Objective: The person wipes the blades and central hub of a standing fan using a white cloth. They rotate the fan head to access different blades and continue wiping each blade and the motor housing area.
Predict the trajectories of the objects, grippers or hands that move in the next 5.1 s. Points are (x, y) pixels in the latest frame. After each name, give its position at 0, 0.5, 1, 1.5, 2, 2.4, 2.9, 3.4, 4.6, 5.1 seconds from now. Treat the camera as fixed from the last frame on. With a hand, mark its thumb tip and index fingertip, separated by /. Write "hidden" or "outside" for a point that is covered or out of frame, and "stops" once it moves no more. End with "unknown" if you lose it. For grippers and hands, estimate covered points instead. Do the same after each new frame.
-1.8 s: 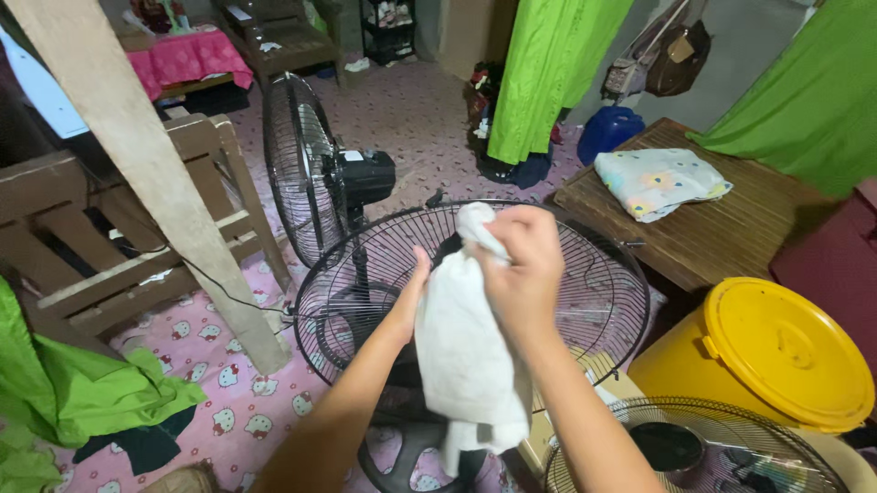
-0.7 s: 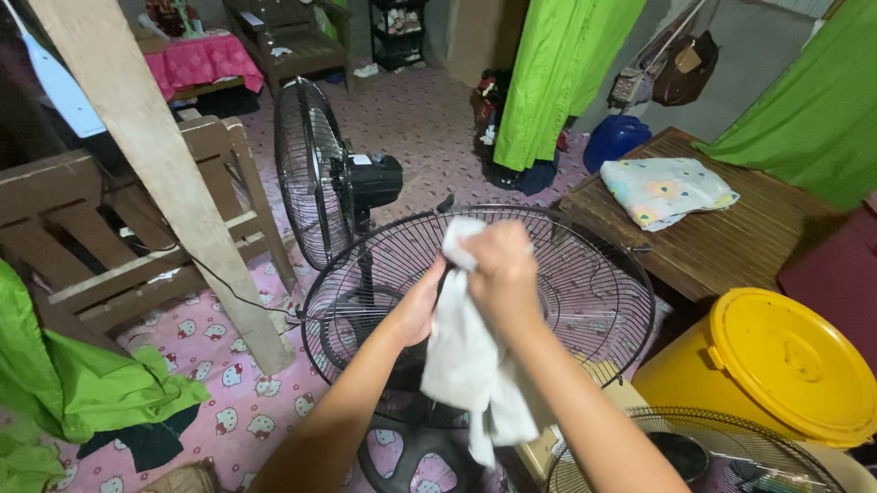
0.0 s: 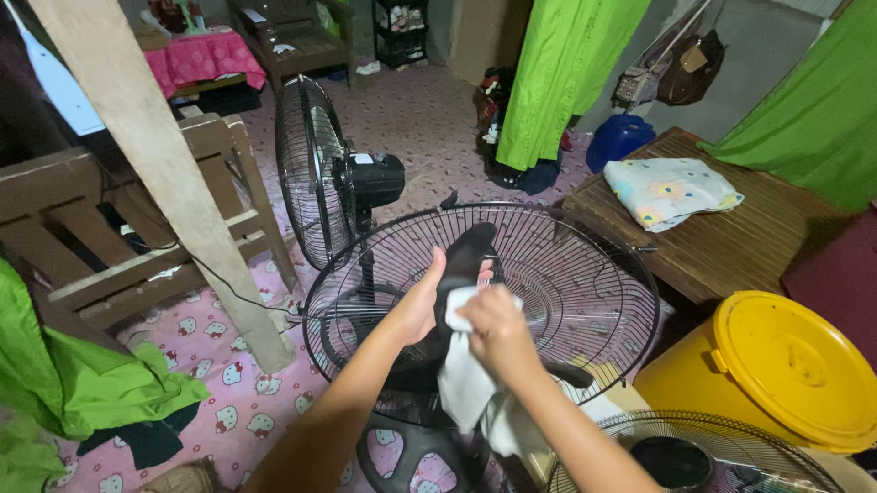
white cloth: (469, 373) (456, 396) (468, 407) (458, 414) (441, 412) (449, 397) (492, 390) (463, 397) (459, 380) (464, 367)
black fan blade rotor: (437, 336) (450, 335) (446, 335) (450, 330) (454, 326) (454, 328) (453, 344) (454, 318) (449, 330) (448, 332)
left hand: (434, 250)/(478, 263) (447, 242)/(484, 279) (458, 238)/(485, 279) (466, 235)/(488, 278) (470, 233)/(490, 277) (464, 232)/(487, 276) (456, 234)/(483, 275) (456, 234)/(485, 273) (462, 239)/(494, 262) (463, 241)/(483, 247)
right hand: (476, 324)/(462, 306) (459, 380)/(459, 357) (459, 370)/(466, 354) (444, 373)/(452, 360) (435, 379)/(442, 365) (440, 382)/(445, 366) (493, 336)/(503, 319) (454, 361)/(451, 336) (471, 353)/(473, 329) (475, 339)/(476, 317)

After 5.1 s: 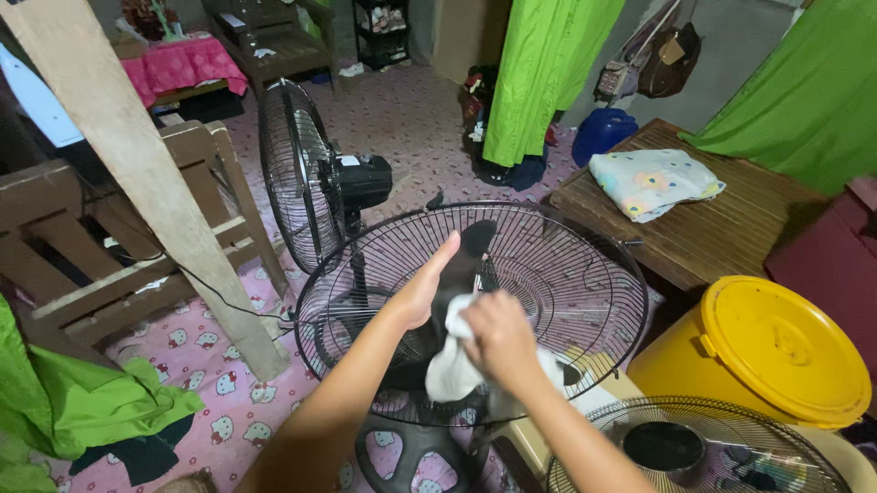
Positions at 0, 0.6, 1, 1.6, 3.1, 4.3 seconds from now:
white cloth: (455, 363) (441, 360) (470, 338) (445, 372) (471, 424) (453, 406)
black fan blade rotor: (438, 329) (427, 330) (412, 353) (434, 326) (456, 343) (452, 331)
left hand: (450, 238)/(470, 244) (437, 236)/(472, 250) (433, 235)/(469, 251) (448, 236)/(475, 272) (368, 311)/(358, 314) (458, 254)/(474, 278)
right hand: (465, 335)/(465, 312) (447, 341)/(444, 318) (447, 277)/(451, 255) (450, 359)/(452, 347) (482, 379)/(488, 364) (470, 368)/(482, 345)

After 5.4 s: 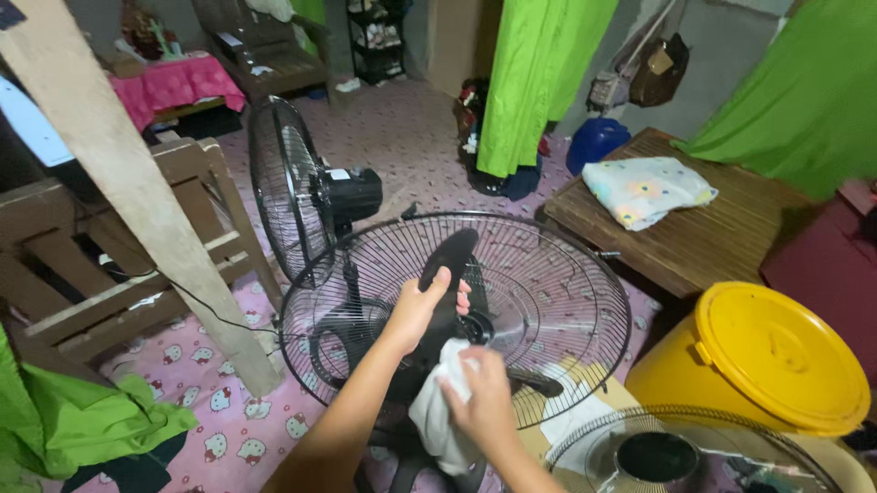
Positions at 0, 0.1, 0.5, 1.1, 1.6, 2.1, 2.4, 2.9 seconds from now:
white cloth: (441, 408) (447, 377) (439, 370) (420, 388) (436, 402) (431, 416) stops
black fan blade rotor: (438, 336) (440, 308) (419, 345) (443, 316) (432, 333) (435, 340) (438, 354) (440, 358)
left hand: (443, 270)/(460, 291) (436, 267)/(451, 285) (421, 257)/(462, 274) (417, 261)/(470, 287) (423, 264)/(460, 292) (439, 269)/(465, 301) stops
right hand: (439, 371)/(459, 345) (456, 332)/(480, 306) (447, 324)/(441, 300) (424, 354)/(429, 340) (445, 364)/(446, 351) (438, 371)/(443, 360) (455, 385)/(467, 377) (457, 379)/(468, 373)

